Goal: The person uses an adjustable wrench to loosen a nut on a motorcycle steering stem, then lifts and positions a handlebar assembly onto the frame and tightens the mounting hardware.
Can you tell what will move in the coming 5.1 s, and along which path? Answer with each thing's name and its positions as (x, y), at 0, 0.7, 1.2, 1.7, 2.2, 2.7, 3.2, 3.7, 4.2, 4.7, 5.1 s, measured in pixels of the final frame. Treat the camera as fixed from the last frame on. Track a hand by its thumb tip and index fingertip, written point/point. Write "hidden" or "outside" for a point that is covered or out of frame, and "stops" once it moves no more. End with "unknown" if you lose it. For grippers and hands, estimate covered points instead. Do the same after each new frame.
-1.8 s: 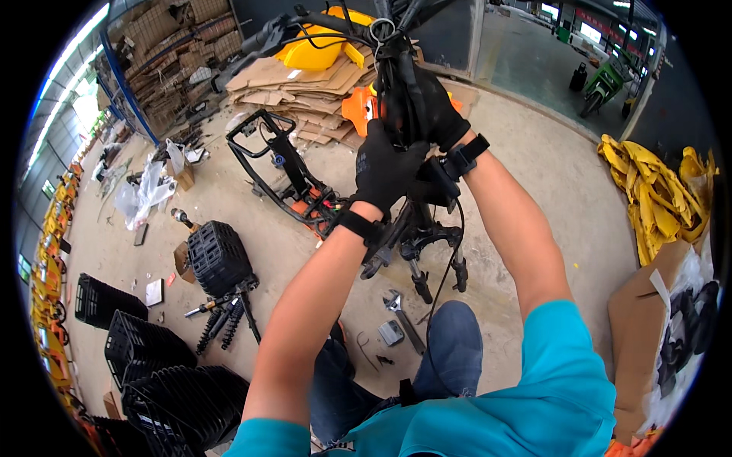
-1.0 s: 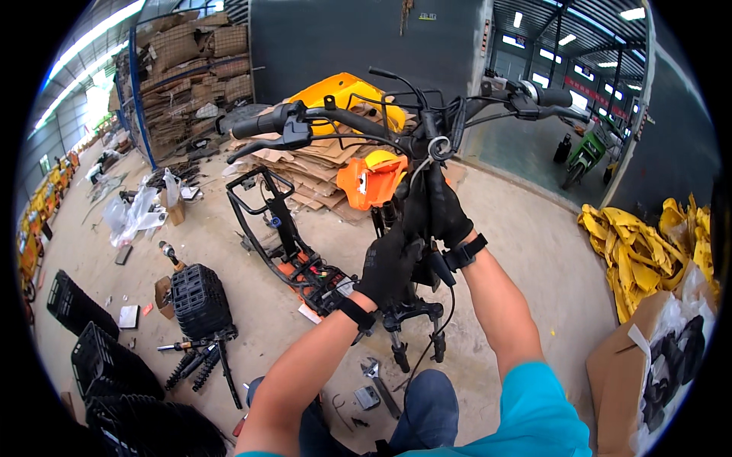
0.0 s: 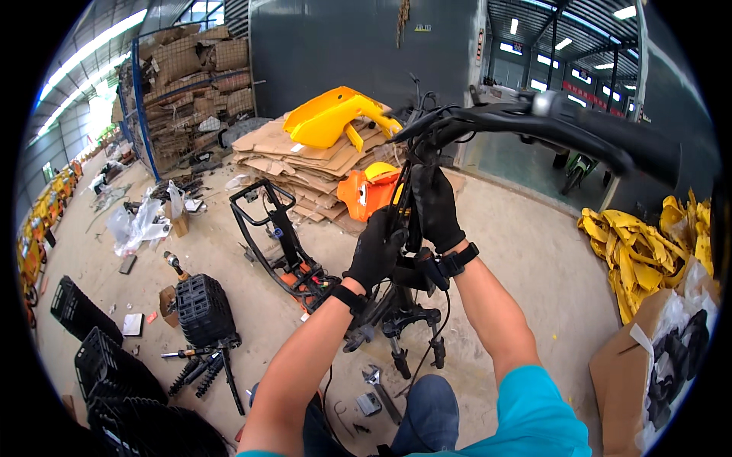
black handlebar assembly with cables: (426, 143) (404, 140) (390, 137) (423, 147) (412, 158) (427, 168) (436, 171) (426, 164) (430, 140) (379, 149) (359, 147)
left hand: (402, 233)/(395, 215) (392, 219)/(396, 212) (392, 221)/(389, 218) (410, 239)/(400, 232) (405, 246)/(395, 225) (419, 257)/(409, 225) (420, 258)/(415, 236) (415, 253)/(401, 216) (396, 227)/(376, 199) (381, 202)/(375, 192) (374, 207)/(381, 194)
right hand: (416, 171)/(407, 170) (382, 178)/(393, 178) (390, 175)/(392, 172) (410, 161)/(402, 169) (421, 157)/(391, 173) (439, 170)/(402, 188) (438, 177)/(403, 189) (434, 170)/(405, 177) (410, 167)/(413, 169) (352, 187)/(366, 170) (370, 177)/(351, 164)

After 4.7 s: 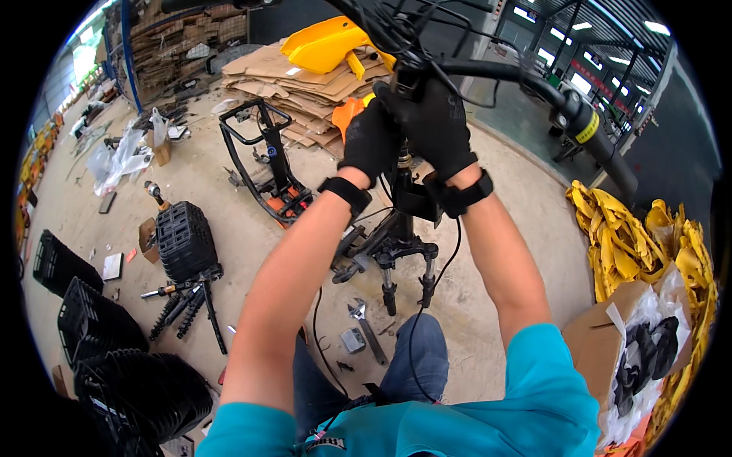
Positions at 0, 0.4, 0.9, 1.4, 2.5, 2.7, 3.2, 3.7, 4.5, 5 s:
black handlebar assembly with cables: (412, 63) (387, 59) (392, 41) (390, 56) (401, 46) (395, 48) (374, 53) (383, 55) (372, 46) (375, 52)
left hand: (402, 120)/(395, 109) (392, 124)/(400, 113) (392, 124)/(396, 118) (388, 113)/(383, 106) (411, 101)/(405, 96) (405, 103)/(402, 98) (395, 106)/(395, 104) (396, 107)/(396, 100) (388, 104)/(391, 100) (389, 108)/(391, 106)
right hand: (383, 94)/(398, 80) (397, 91)/(378, 74) (383, 73)/(386, 83) (369, 73)/(377, 77) (379, 61)/(392, 74) (372, 64)/(381, 69) (356, 68)/(372, 67) (369, 67)/(378, 70) (356, 66)/(373, 66) (358, 70)/(377, 75)

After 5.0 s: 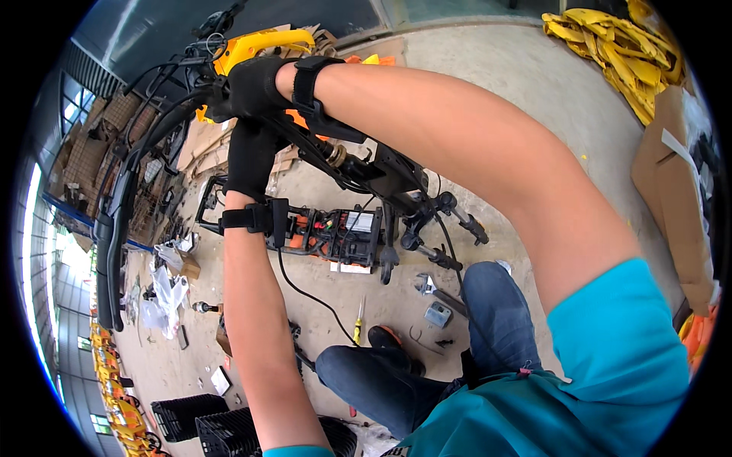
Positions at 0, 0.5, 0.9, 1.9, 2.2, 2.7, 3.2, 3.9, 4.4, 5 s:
black handlebar assembly with cables: (215, 91) (225, 91) (228, 91) (229, 86) (225, 91) (239, 80) stops
left hand: (278, 120)/(282, 112) (285, 138)/(284, 123) (290, 123)/(290, 111) (288, 118)/(297, 110) (285, 123)/(294, 117) (301, 116)/(302, 112) (301, 120)/(308, 114) (302, 121)/(308, 120) (315, 126)/(309, 121) (307, 130)/(306, 122)
right hand: (216, 125)/(243, 102) (233, 121)/(250, 108) (271, 108)/(249, 97) (468, 190)/(473, 192) (458, 197)/(431, 198) (442, 179)/(427, 198) (440, 188)/(426, 195) (438, 184)/(423, 204) (447, 188)/(427, 198) (446, 192)/(426, 200)

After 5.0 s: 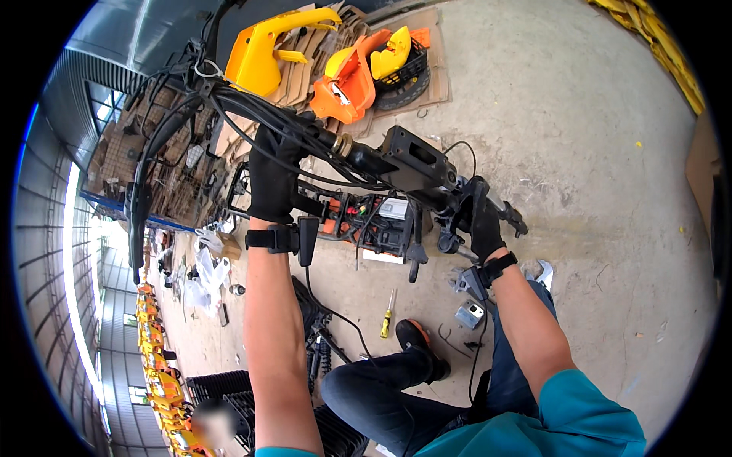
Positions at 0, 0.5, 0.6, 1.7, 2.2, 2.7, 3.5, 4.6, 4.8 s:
black handlebar assembly with cables: (206, 87) (205, 89) (207, 86) (213, 87) (324, 168) (324, 162) (219, 109) (226, 122) (205, 119)
adjustable wrench with dark handle: (469, 290) (469, 290) (469, 290) (469, 290) (469, 290) (471, 288) (350, 245) (246, 33) (290, 45)
left hand: (295, 127)/(299, 116) (298, 126)/(302, 118) (297, 125)/(302, 117) (325, 136)/(308, 127) (309, 137)/(314, 129) (302, 121)/(306, 117) (312, 147)/(302, 123) (315, 135)/(325, 141) (289, 129)/(297, 121)
right hand: (481, 185)/(459, 192) (482, 184)/(459, 191) (481, 183)/(459, 190) (348, 225)/(340, 189) (507, 293)/(517, 293) (497, 307)/(498, 306) (468, 380)/(482, 355) (366, 155)/(401, 191) (374, 150)/(414, 168)

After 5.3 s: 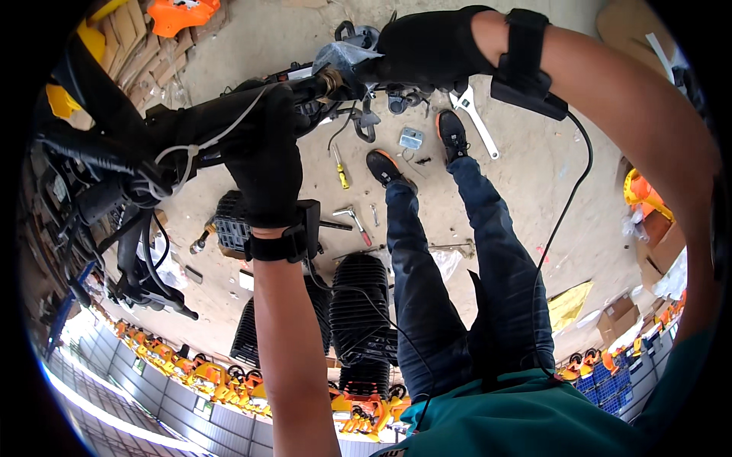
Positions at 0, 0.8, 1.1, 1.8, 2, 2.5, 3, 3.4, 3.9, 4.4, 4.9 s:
black handlebar assembly with cables: (143, 166) (141, 159) (139, 153) (137, 158) (136, 154) (129, 161) stops
adjustable wrench with dark handle: (389, 63) (376, 160) (416, 150) (407, 82) (421, 109) (423, 150) (408, 81) (416, 115) (420, 154) (406, 91) (416, 118)
left hand: (286, 97)/(278, 87) (291, 90)/(277, 84) (286, 83)/(282, 90) (277, 82)/(280, 89) (281, 83)/(281, 87) stops
right hand: (373, 75)/(407, 77) (349, 153)/(354, 141) (401, 154)/(409, 153) (401, 95)/(413, 103) (384, 113)/(388, 121) (401, 147)/(406, 140) (404, 98)/(413, 98) (377, 123)/(380, 125) (401, 152)/(402, 147) (402, 96)/(400, 95) (372, 104)/(380, 111)

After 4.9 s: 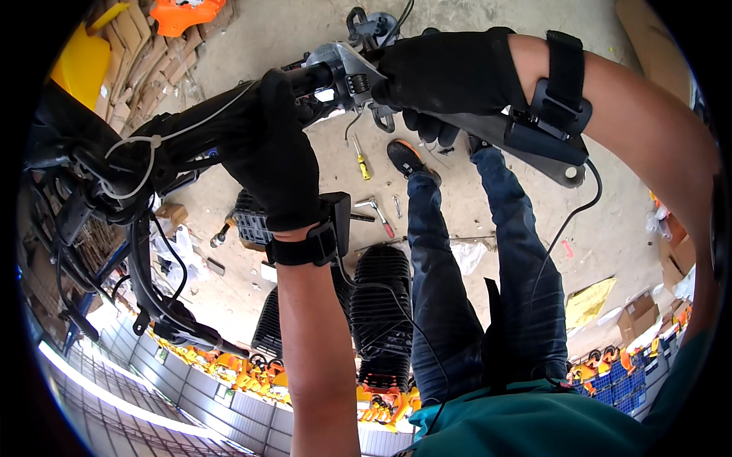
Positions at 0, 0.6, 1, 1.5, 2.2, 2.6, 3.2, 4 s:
black handlebar assembly with cables: (126, 171) (130, 173) (136, 171) (136, 171) (132, 182) (131, 164) (135, 178) (136, 190)
adjustable wrench with dark handle: (435, 109) (453, 139) (429, 67) (459, 111) (393, 163) (462, 46) (376, 27) (387, 150)
right hand: (385, 94)/(395, 102) (425, 136)/(423, 131) (426, 62)/(424, 73) (402, 105)/(409, 111) (374, 156)/(372, 162) (442, 47)/(446, 34) (391, 31)/(419, 19) (375, 148)/(376, 130)

